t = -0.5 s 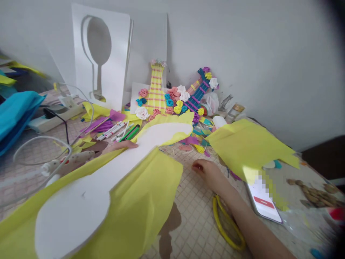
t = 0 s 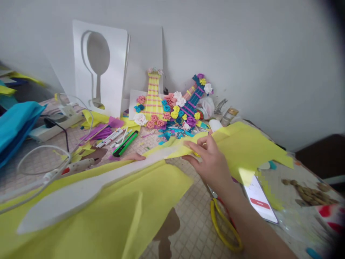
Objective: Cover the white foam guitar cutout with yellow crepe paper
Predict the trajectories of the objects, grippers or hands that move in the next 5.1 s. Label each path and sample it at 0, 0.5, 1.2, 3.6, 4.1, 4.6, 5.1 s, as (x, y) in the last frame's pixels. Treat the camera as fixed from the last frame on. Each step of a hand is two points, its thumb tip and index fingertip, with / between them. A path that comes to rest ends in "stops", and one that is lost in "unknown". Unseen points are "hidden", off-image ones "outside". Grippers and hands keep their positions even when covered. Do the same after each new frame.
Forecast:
white foam guitar cutout with yellow crepe paper attached: (111, 180) (115, 105) (156, 185) (161, 187) (160, 187) (154, 186) (150, 173)
thin pale stick: (181, 178) (211, 164) hidden hidden hidden hidden (244, 186)
right hand: (187, 154)/(185, 146) (193, 161)/(194, 158) (178, 195)/(167, 190) unknown

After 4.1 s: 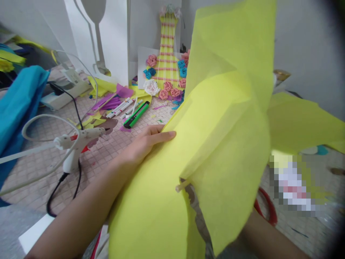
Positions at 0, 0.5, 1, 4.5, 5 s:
white foam guitar cutout with yellow crepe paper attached: (175, 162) (167, 160) (162, 147) (160, 168) (160, 168)
thin pale stick: hidden hidden (316, 174) (198, 218) (277, 156)
left hand: (176, 136)/(178, 139) (168, 125)/(169, 131) (160, 122)/(158, 122) (214, 157)/(216, 160) (217, 153)/(215, 157)

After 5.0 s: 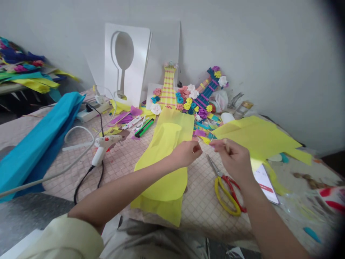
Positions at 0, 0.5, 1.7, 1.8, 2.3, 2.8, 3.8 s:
thin pale stick: (226, 147) (183, 185) (183, 174) (186, 171) (195, 161) (242, 133) hidden
left hand: (201, 152)/(200, 155) (198, 150)/(199, 153) (193, 144)/(194, 146) (193, 143)/(193, 146) (194, 149)/(194, 150) (159, 154)/(163, 155) (141, 163)/(143, 160)
right hand: (215, 144)/(210, 148) (181, 171)/(176, 166) (179, 171)/(175, 173) (180, 170)/(177, 173) (191, 159)/(190, 160) (239, 135)/(237, 135) (198, 157)/(207, 164)

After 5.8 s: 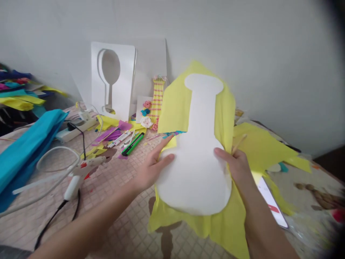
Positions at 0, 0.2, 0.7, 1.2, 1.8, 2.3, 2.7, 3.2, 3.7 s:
white foam guitar cutout with yellow crepe paper attached: (197, 155) (191, 159) (183, 171) (178, 169) (177, 169) (176, 166) (178, 166) (181, 168) (169, 142)
thin pale stick: (238, 145) (225, 152) (214, 160) (215, 158) (213, 158) (210, 161) (213, 158) (214, 157) hidden
left hand: (174, 155)/(172, 137) (172, 159)/(170, 143) (168, 164)/(171, 154) (164, 157)/(166, 151) (165, 158)/(163, 153) (162, 157)/(162, 152) (159, 154)/(160, 160) (162, 161)/(161, 167) (149, 144)/(151, 142)
right hand: (213, 151)/(214, 155) (205, 156)/(206, 157) (196, 164)/(196, 164) (205, 162)/(202, 165) (201, 164)/(199, 166) (198, 167)/(198, 170) (201, 165)/(200, 166) (203, 164)/(203, 168) (204, 161)/(203, 158)

